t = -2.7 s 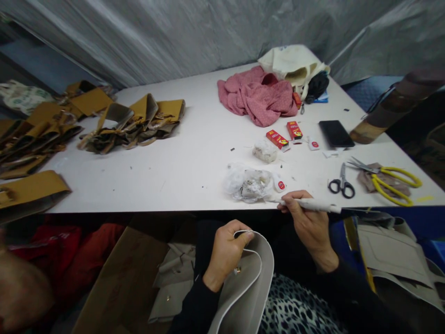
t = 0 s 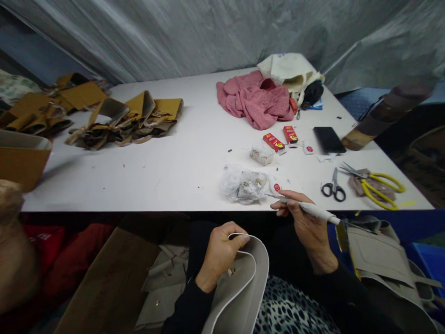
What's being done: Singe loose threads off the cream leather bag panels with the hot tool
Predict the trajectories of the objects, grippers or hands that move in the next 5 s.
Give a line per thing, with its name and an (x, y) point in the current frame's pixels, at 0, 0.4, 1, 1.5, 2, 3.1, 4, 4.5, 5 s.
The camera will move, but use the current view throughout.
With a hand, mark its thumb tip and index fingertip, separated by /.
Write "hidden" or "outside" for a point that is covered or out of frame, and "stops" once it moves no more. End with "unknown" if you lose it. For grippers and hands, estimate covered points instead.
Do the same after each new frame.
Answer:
cream leather bag: (241, 286) (238, 279) (186, 268) (176, 273) (180, 279) (207, 293) (200, 295) (201, 293) (186, 293)
white wrapped pointed tool: (314, 211) (314, 212) (321, 220) (250, 277) (230, 277) (254, 254) (244, 263) (241, 266) (219, 262)
left hand: (246, 237)/(248, 241) (241, 232)/(242, 237) (153, 213)/(150, 215) (130, 249)/(127, 250) (123, 289)/(128, 285) (167, 312)/(164, 315) (159, 303)/(149, 288) (175, 321)/outside (169, 327)/outside
right hand: (289, 200)/(280, 193) (297, 194)/(294, 195) (300, 200)/(297, 200) (231, 269)/(221, 264) (212, 284)/(220, 265) (240, 252)/(249, 248) (237, 259)/(232, 255) (232, 261)/(228, 255) (220, 260)/(205, 257)

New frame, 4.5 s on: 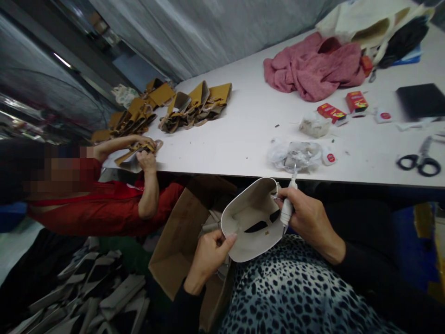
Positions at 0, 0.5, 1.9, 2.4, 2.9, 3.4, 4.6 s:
cream leather bag: (253, 221) (241, 219) (242, 173) (240, 170) stops
white wrapped pointed tool: (288, 206) (269, 200) (359, 162) (382, 149) (335, 157) (333, 159) (330, 162)
small white glue bottle with red label: (329, 158) (329, 158) (329, 158) (329, 158) (327, 157) (320, 156) (318, 156)
left hand: (234, 234)/(229, 247) (229, 239)/(223, 246) (276, 175)/(271, 193) (277, 171)/(276, 184) (275, 169)/(274, 183) (274, 170)/(274, 183) (272, 172)/(271, 184)
right hand: (279, 201)/(276, 198) (269, 199)/(258, 195) (327, 153)/(324, 152) (355, 138)/(350, 133) (323, 153)/(327, 147) (317, 157)/(319, 152) (316, 157)/(316, 154)

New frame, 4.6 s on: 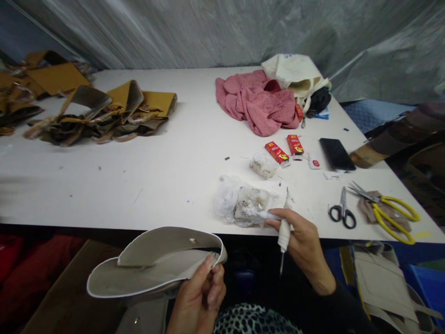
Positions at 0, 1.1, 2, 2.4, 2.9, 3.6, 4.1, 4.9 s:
cream leather bag: (160, 263) (162, 265) (163, 268) (161, 268) (165, 270) (166, 271) (168, 280) outside
white wrapped pointed tool: (284, 231) (286, 214) (295, 233) (281, 227) (301, 254) (294, 267) (318, 244) (173, 258)
small white glue bottle with red label: (271, 217) (275, 203) hidden hidden (279, 206) stops
left hand: (216, 255)/(216, 271) (219, 259)/(220, 274) (221, 264)/(220, 276) (220, 266)/(218, 276) (222, 268)/(222, 275) (219, 266)/(221, 274) (224, 285)/(230, 306) outside
right hand: (270, 221)/(269, 215) (272, 205)/(273, 199) (268, 220)/(267, 223) (259, 218)/(261, 219) (262, 243)/(261, 248) (254, 260)/(251, 267) (285, 225)/(277, 212) (160, 264)/(168, 249)

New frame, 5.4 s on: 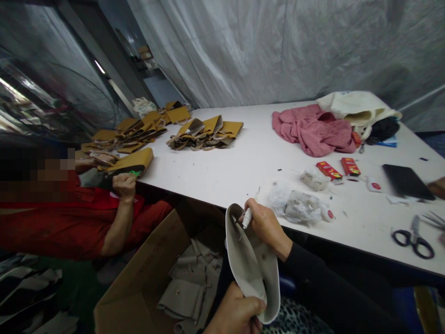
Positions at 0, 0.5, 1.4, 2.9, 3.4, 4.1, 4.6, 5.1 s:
cream leather bag: (252, 263) (246, 284) (248, 266) (275, 260) (277, 268) (277, 266) (278, 262) (269, 254)
white wrapped pointed tool: (248, 216) (270, 240) (279, 235) (328, 211) (342, 231) (337, 238) (333, 225) (338, 212)
left hand: (265, 308)/(265, 307) outside/(240, 329) (268, 229)/(274, 220) (296, 237)/(295, 239) (298, 241)/(297, 242) (295, 239)/(293, 242) (293, 241)/(293, 243) (285, 229)/(282, 231)
right hand: (247, 215)/(245, 213) (259, 233)/(265, 231) (273, 224)/(273, 227) (308, 203)/(309, 207) (318, 224)/(314, 232) (312, 229)/(308, 236) (311, 219)/(308, 229) (315, 203)/(313, 207)

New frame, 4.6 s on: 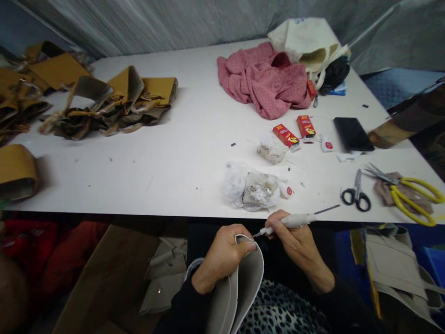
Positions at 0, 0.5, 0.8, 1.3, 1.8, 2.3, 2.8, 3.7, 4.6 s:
cream leather bag: (238, 283) (226, 277) (223, 284) (223, 293) (222, 297) (221, 295) (221, 300) (232, 332) outside
white wrapped pointed tool: (293, 221) (300, 207) (285, 200) (291, 209) (279, 219) (283, 227) (292, 273) (340, 250) (293, 284)
left hand: (253, 245)/(254, 246) (243, 232)/(240, 234) (240, 237)/(239, 238) (243, 242)/(240, 243) (244, 245)/(240, 244) (245, 242)/(241, 241) (246, 244)/(240, 243) (257, 267)/(250, 266) (253, 278)/(252, 269)
right hand: (270, 219)/(268, 230) (273, 198)/(271, 201) (262, 196)/(264, 199) (266, 210)/(264, 222) (254, 223)/(255, 234) (258, 228)/(256, 236) (255, 266)/(253, 261) (302, 238)/(290, 243) (259, 276)/(263, 264)

